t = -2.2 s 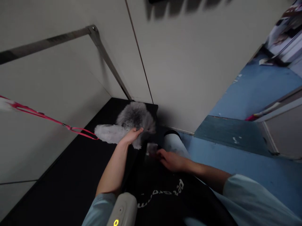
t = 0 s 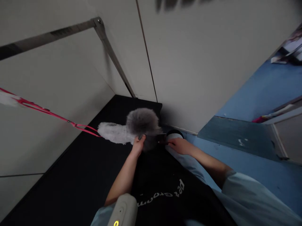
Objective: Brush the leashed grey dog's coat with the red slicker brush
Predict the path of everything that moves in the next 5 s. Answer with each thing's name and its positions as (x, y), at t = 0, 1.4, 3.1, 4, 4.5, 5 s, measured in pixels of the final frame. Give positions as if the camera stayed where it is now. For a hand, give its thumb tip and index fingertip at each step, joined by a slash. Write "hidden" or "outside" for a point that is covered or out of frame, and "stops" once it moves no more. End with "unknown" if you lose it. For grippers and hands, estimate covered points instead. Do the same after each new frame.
red-handled slicker brush: (162, 141) hidden (159, 161) (157, 158) (175, 148) (161, 140)

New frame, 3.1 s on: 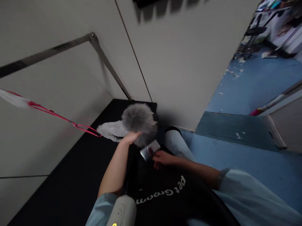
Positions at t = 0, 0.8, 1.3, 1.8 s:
red-handled slicker brush: (151, 151) (149, 148) (166, 139) (152, 132)
right hand: (152, 159)/(153, 162) (154, 152)/(154, 158) (167, 139)/(167, 142) (159, 135)/(159, 138)

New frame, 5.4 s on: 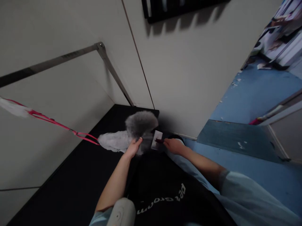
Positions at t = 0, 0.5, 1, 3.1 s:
red-handled slicker brush: (159, 141) (164, 140) (165, 153) (147, 149)
left hand: (144, 136)/(144, 137) (144, 137)/(145, 138) (137, 135)/(137, 136) (143, 133)/(142, 134)
right hand: (162, 142)/(163, 144) (170, 140)/(172, 142) (166, 153)/(166, 155) (151, 161)/(152, 164)

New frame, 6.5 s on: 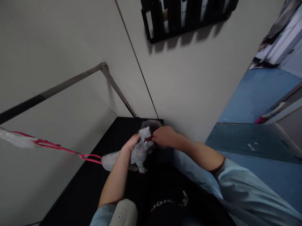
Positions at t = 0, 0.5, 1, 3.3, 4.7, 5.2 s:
red-handled slicker brush: (148, 136) (153, 138) (154, 138) (169, 128) (165, 137) (167, 135)
left hand: (144, 131)/(146, 136) (144, 135)/(144, 139) (140, 138)/(142, 140) unknown
right hand: (159, 133)/(162, 135) (162, 138)/(164, 141) (162, 143)/(162, 146) (165, 131)/(166, 131) (167, 130)/(168, 129) (169, 132)/(169, 131)

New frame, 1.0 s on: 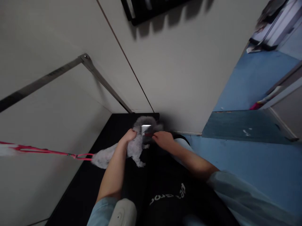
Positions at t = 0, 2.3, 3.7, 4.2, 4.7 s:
red-handled slicker brush: (148, 133) (162, 122) (158, 131) (161, 129) (163, 135)
right hand: (157, 137)/(157, 139) (158, 125)/(159, 124) (160, 123)/(161, 123) (162, 126)/(163, 125) (165, 129)/(165, 127)

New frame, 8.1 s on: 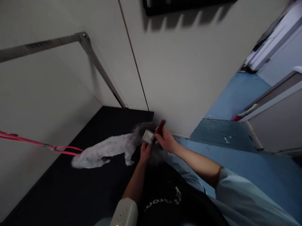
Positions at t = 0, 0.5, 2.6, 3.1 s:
red-handled slicker brush: (154, 134) (167, 123) (162, 124) (155, 126)

